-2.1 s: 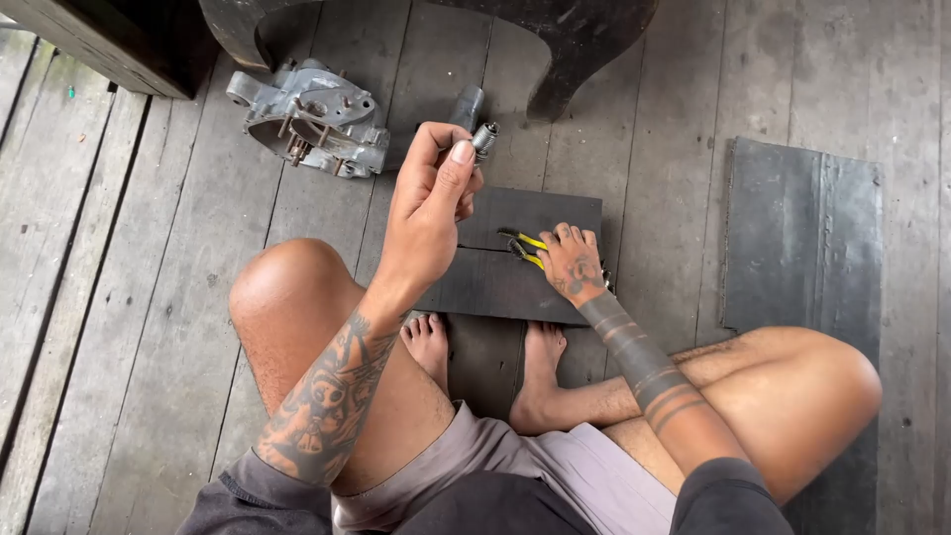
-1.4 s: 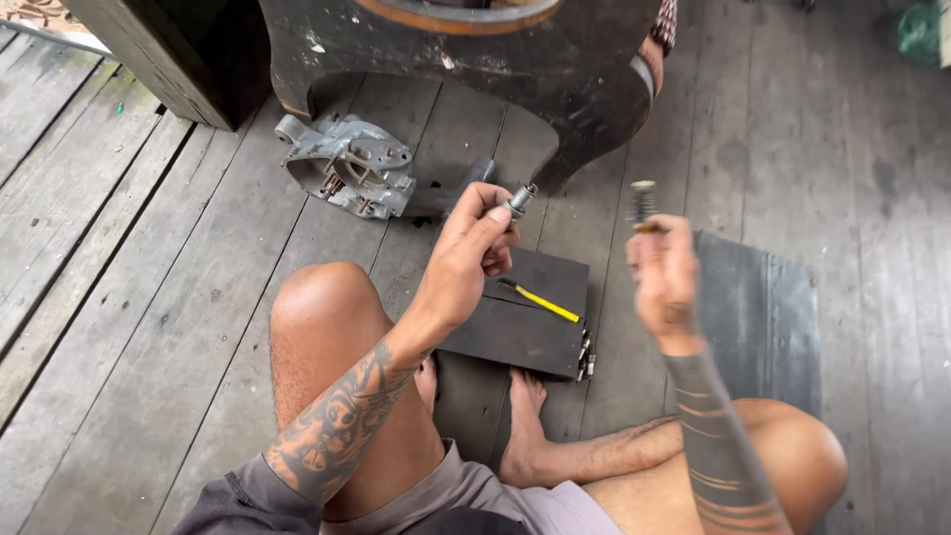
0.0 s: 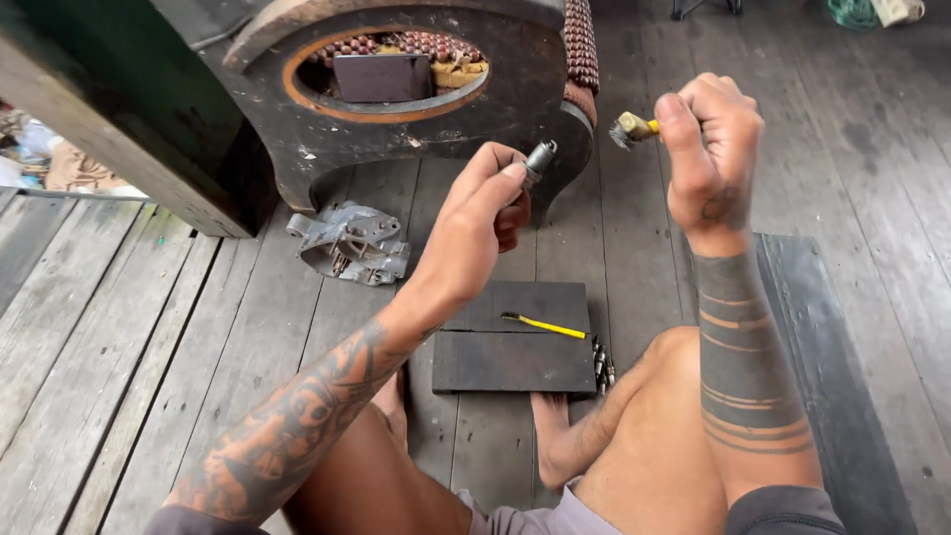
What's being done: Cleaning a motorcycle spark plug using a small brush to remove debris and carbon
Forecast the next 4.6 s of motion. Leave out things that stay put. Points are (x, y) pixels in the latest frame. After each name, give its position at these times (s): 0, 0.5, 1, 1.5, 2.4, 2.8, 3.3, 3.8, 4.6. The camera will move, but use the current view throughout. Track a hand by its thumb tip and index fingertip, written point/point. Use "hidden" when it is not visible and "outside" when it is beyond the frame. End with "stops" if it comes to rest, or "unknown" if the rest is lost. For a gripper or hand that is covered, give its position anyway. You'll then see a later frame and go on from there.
metal spark plug: (536, 160) (529, 217) (533, 185) (556, 202) (488, 195) (390, 194) (388, 191) (378, 179) (470, 135)
yellow wire brush with silver bristles: (651, 128) (677, 190) (703, 177) (648, 165) (645, 146) (602, 301) (586, 303) (567, 312) (692, 88)
low black wooden stool: (513, 336) (513, 336) (513, 336) (513, 336) (513, 336) (513, 336) (503, 333) (490, 336) (476, 338)
left hand: (511, 175)/(526, 183) (512, 221)/(528, 238) (511, 199)/(528, 202) (538, 215)/(556, 226) (474, 212)/(500, 217) (375, 210)/(408, 215) (370, 206)/(409, 212) (361, 195)/(397, 199) (452, 153)/(477, 164)
right hand: (667, 107)/(678, 143) (695, 162)/(687, 214) (704, 166)/(714, 191) (633, 155)/(652, 178) (629, 95)/(669, 155) (584, 309)/(608, 316) (570, 319)/(585, 320) (559, 331)/(571, 326) (690, 101)/(692, 123)

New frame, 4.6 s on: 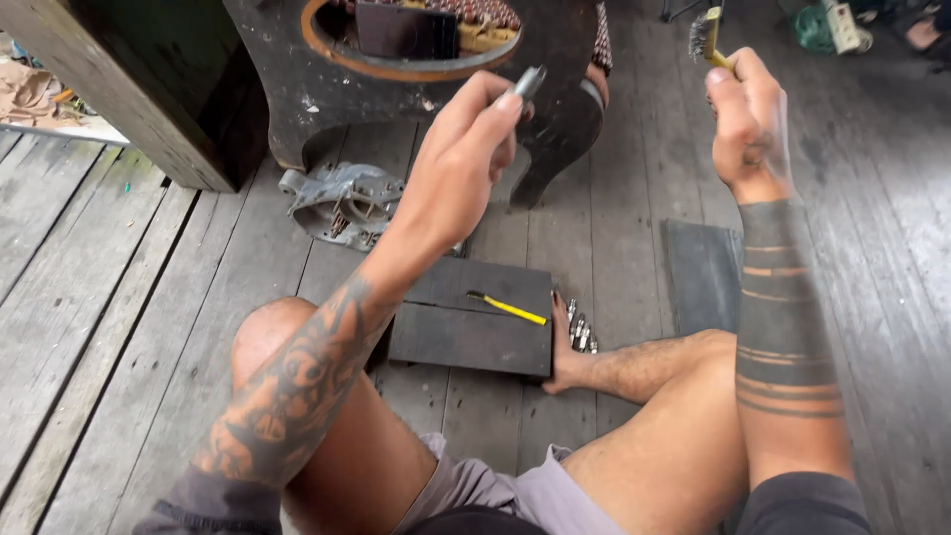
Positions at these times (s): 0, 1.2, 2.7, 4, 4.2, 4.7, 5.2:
metal spark plug: (525, 86) (580, 79) (594, 130) (574, 199) (578, 207) (580, 212) (572, 205)
yellow wire brush with silver bristles: (725, 62) (700, 64) (719, 76) (727, 125) (678, 178) (695, 179) (747, 140)
left hand: (504, 105)/(525, 120) (572, 93)/(583, 106) (572, 130)/(570, 158) (553, 201)/(559, 218) (558, 208)/(568, 227) (557, 214)/(568, 233) (546, 196)/(568, 239)
right hand: (723, 77)/(719, 100) (667, 38)/(683, 87) (658, 70)/(700, 95) (652, 123)/(705, 145) (610, 194)/(664, 185) (634, 191)/(682, 199) (692, 140)/(730, 161)

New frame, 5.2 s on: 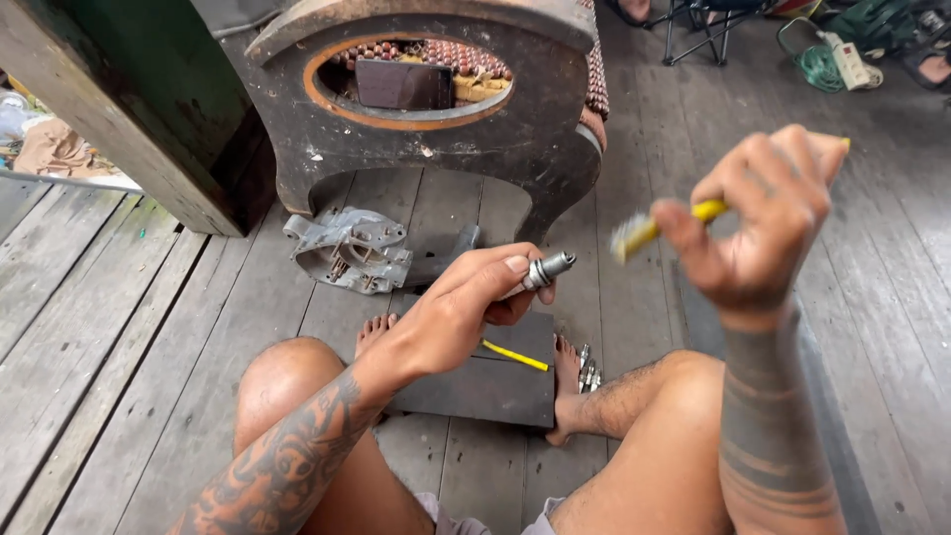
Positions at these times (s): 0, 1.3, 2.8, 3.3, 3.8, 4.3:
yellow wire brush with silver bristles: (713, 207) (638, 252) (653, 228) (654, 261) (705, 197) (660, 197)
left hand: (517, 263)/(542, 302) (526, 274)/(530, 289) (528, 262)/(515, 310) (528, 274)/(514, 319) (529, 270)/(528, 324) (525, 286)/(533, 294)
right hand: (656, 208)/(701, 224) (567, 265)/(626, 263) (587, 241)/(642, 243) (586, 283)/(639, 276) (650, 197)/(686, 217) (594, 204)/(642, 220)

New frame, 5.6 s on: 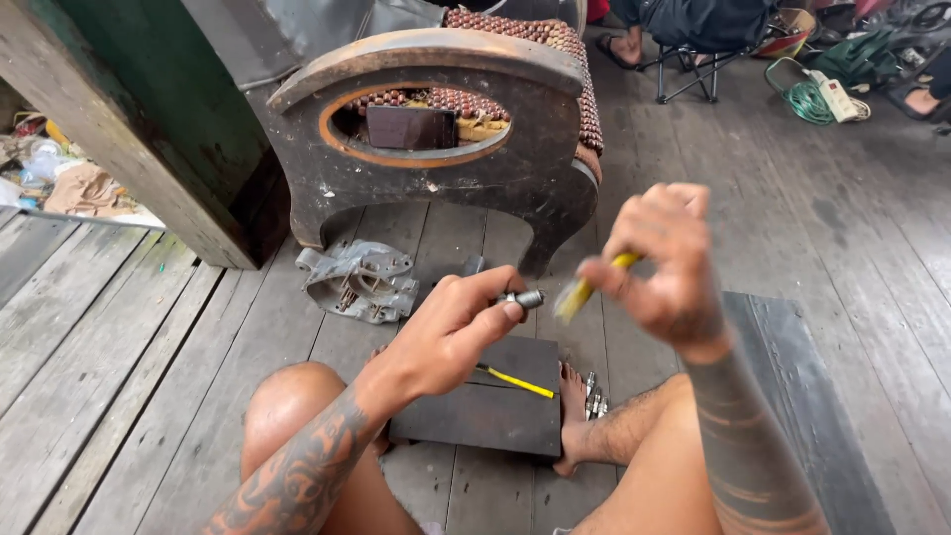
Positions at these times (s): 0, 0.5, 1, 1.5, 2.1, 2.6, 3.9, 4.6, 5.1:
metal spark plug: (523, 300) (524, 300) (523, 328) (520, 340) (521, 337) (516, 341) (537, 307) (520, 286) (524, 286)
yellow wire brush with silver bristles: (626, 259) (653, 220) (610, 253) (606, 291) (618, 278) (603, 304) (667, 221) (613, 274) (654, 216)
left hand: (516, 312)/(514, 330) (525, 316)/(523, 308) (517, 347)/(506, 344) (515, 360)/(498, 350) (514, 359)/(498, 349) (509, 360)/(494, 352) (516, 300)/(528, 338) (508, 304)/(518, 301) (509, 303)/(523, 301)
right hand: (567, 268)/(615, 276) (602, 215)/(645, 240) (550, 264)/(606, 263) (561, 302)/(597, 301) (572, 283)/(604, 281) (551, 307)/(594, 313) (614, 213)/(644, 241) (565, 302)/(599, 280) (604, 227)/(643, 227)

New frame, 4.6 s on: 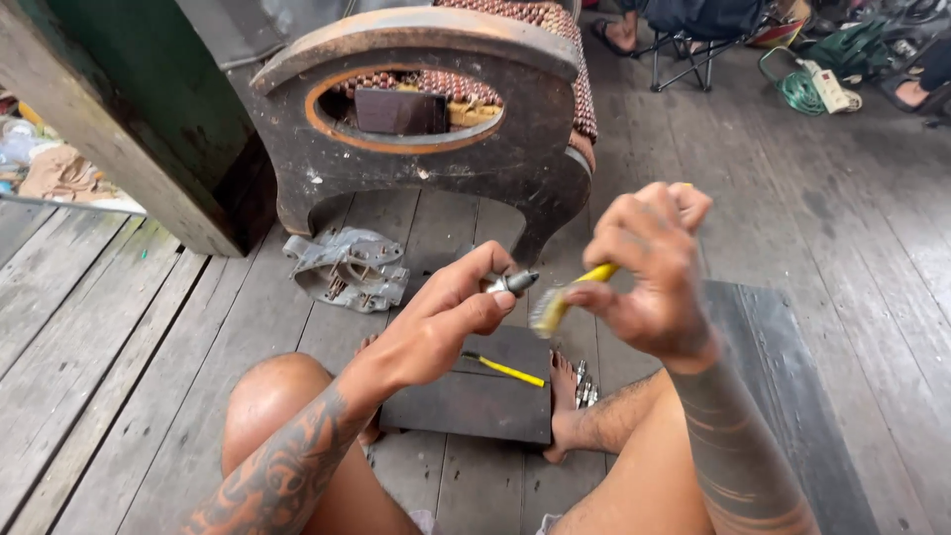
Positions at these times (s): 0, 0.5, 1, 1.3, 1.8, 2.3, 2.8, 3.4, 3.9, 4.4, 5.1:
metal spark plug: (513, 282) (517, 282) (521, 275) (515, 269) (513, 278) (508, 263) (498, 254) (511, 265) (512, 269) (519, 288) (514, 286)
yellow wire brush with silver bristles: (606, 270) (649, 212) (630, 220) (628, 223) (618, 253) (657, 203) (607, 222) (626, 217) (617, 227) (611, 253) (629, 223)
left hand: (501, 301)/(510, 297) (501, 299)/(515, 297) (507, 289)/(521, 295) (502, 281)/(518, 286) (497, 285)/(520, 294) (497, 283)/(514, 275) (499, 266)/(513, 254) (495, 274)/(523, 282) (503, 280)/(526, 280) (512, 300)/(534, 294) (492, 287)/(503, 318)
right hand: (559, 299)/(592, 276) (598, 222)/(637, 223) (562, 247)/(611, 225) (570, 247)/(614, 235) (559, 276)/(601, 259) (612, 201)/(637, 216) (557, 212)/(583, 232) (578, 206)/(602, 234) (571, 222)/(597, 247) (567, 254)/(597, 270) (579, 217)/(606, 235)

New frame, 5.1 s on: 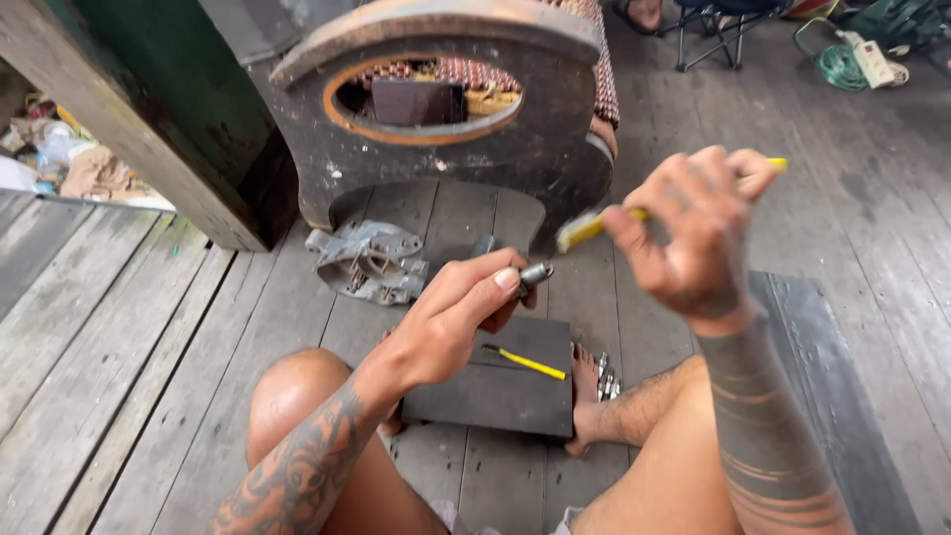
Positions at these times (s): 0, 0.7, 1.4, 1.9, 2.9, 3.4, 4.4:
metal spark plug: (530, 276) (515, 269) (539, 290) (538, 286) (552, 288) (550, 286) (539, 274)
yellow wire brush with silver bristles: (651, 210) (677, 202) (633, 267) (697, 200) (628, 265) (663, 233) (620, 245)
left hand: (508, 277)/(521, 309) (499, 274)/(511, 301) (519, 291)/(521, 321) (532, 300)/(521, 325) (532, 288)/(528, 342) (532, 294)/(526, 332) (536, 299)/(525, 283)
right hand: (598, 204)/(626, 222) (620, 198)/(647, 212) (593, 278)/(609, 283) (648, 195)/(669, 213) (585, 281)/(611, 284) (643, 237)/(651, 250) (588, 257)/(606, 266)

